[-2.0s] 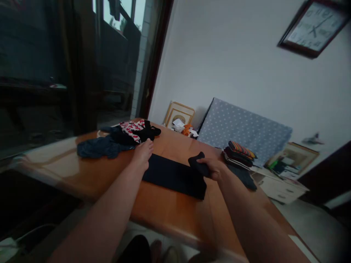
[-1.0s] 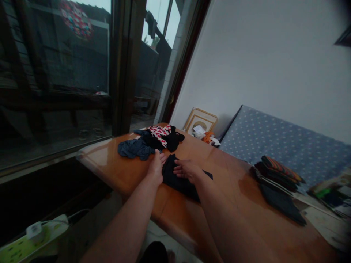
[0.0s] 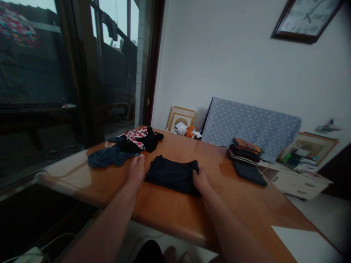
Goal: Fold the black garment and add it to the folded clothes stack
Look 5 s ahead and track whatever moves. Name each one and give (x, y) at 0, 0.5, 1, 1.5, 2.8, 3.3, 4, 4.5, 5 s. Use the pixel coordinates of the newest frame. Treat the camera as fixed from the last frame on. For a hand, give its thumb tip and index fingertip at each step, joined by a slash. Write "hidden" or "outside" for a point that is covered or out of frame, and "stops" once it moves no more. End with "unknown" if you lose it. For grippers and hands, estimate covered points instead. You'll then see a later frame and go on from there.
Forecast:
black garment: (173, 175) (202, 184) (203, 183) (203, 181) (207, 183) (208, 183) (207, 182) (208, 183) (200, 180)
right hand: (196, 171)/(197, 172) (226, 179)/(228, 181) (215, 179)/(215, 174) (211, 184)/(210, 177) (234, 199)/(228, 192) (235, 207)/(232, 195) (233, 202)/(236, 198) (241, 206)/(240, 205) (208, 175)/(210, 170)

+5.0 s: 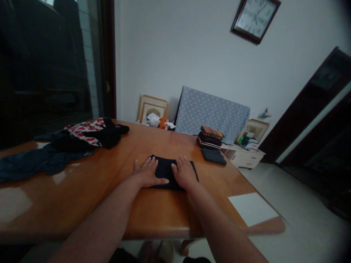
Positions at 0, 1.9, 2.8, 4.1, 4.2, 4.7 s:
black garment: (168, 172) (175, 176) (171, 176) (173, 170) (170, 171) (159, 174)
left hand: (166, 181)/(159, 161) (160, 162)/(166, 158) (167, 172)/(166, 164) (175, 185)/(172, 166) (174, 186)/(172, 167) (156, 154)/(162, 154)
right hand: (174, 166)/(178, 160) (188, 188)/(171, 202) (174, 162)/(175, 158) (179, 159)/(178, 159) (173, 159)/(172, 158) (163, 161)/(164, 158)

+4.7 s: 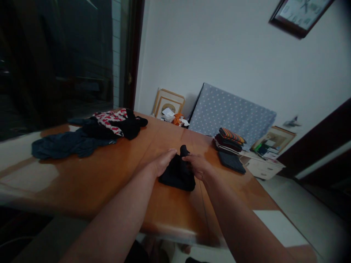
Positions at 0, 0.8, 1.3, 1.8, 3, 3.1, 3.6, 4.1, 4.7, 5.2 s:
black garment: (178, 172) (175, 173) (179, 165) (178, 168) (174, 170) (174, 171) (184, 166) (188, 168) (186, 178) (189, 183)
left hand: (177, 151)/(181, 152) (166, 142)/(170, 146) (172, 144)/(175, 144) (178, 158)/(180, 157) (172, 162)/(178, 156) (172, 162)/(178, 155) (166, 142)/(170, 147) unknown
right hand: (183, 159)/(183, 157) (180, 160)/(179, 157) (163, 177)/(163, 167) (179, 177)/(175, 171) (181, 160)/(179, 165) (178, 165)/(176, 165) (190, 166)/(187, 163) (197, 169)/(193, 161) (198, 174)/(193, 160) (191, 171)/(190, 166)

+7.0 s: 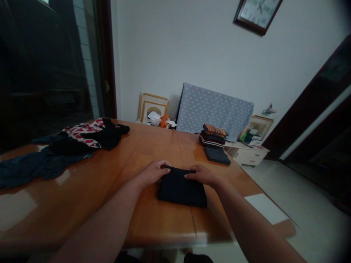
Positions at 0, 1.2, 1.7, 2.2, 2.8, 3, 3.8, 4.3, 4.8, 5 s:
black garment: (183, 187) (183, 186) (190, 187) (192, 189) (189, 188) (188, 187) (180, 185) (180, 187) (181, 188) (188, 189)
left hand: (170, 171)/(171, 170) (167, 163)/(164, 167) (193, 172)/(198, 163) (197, 176)/(199, 173) (202, 177)/(201, 173) (201, 177)/(200, 174) (173, 157)/(172, 153) (174, 167)/(170, 171) (174, 169)/(175, 165) (188, 181)/(189, 173)
right hand: (186, 178)/(186, 178) (213, 180)/(211, 179) (217, 180)/(217, 180) (214, 184)/(214, 182) (203, 178)/(202, 176) (200, 179)/(200, 179) (198, 182)/(195, 173) stops

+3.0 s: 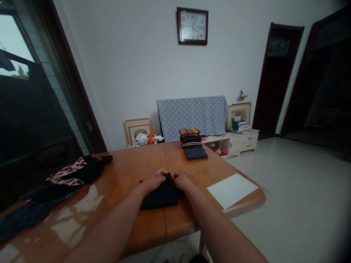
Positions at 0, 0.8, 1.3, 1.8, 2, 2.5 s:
left hand: (168, 180)/(169, 177) (142, 170)/(143, 168) (145, 179)/(144, 183) (147, 181)/(147, 177) (156, 187)/(159, 180) (161, 191)/(162, 182)
right hand: (173, 182)/(173, 182) (170, 185)/(170, 178) (171, 186)/(171, 179) (170, 186)/(171, 179) (170, 185)/(171, 179) (170, 175)/(170, 172)

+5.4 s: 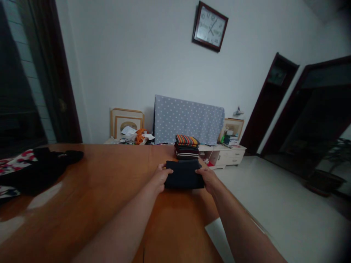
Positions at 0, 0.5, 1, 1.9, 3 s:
black garment: (184, 175) (193, 163) stops
left hand: (173, 171)/(169, 165) (184, 161)/(180, 154) (185, 159)/(184, 158) (183, 158)/(183, 158) unknown
right hand: (195, 172)/(199, 175) (204, 159)/(207, 161) (203, 162)/(204, 164) unknown

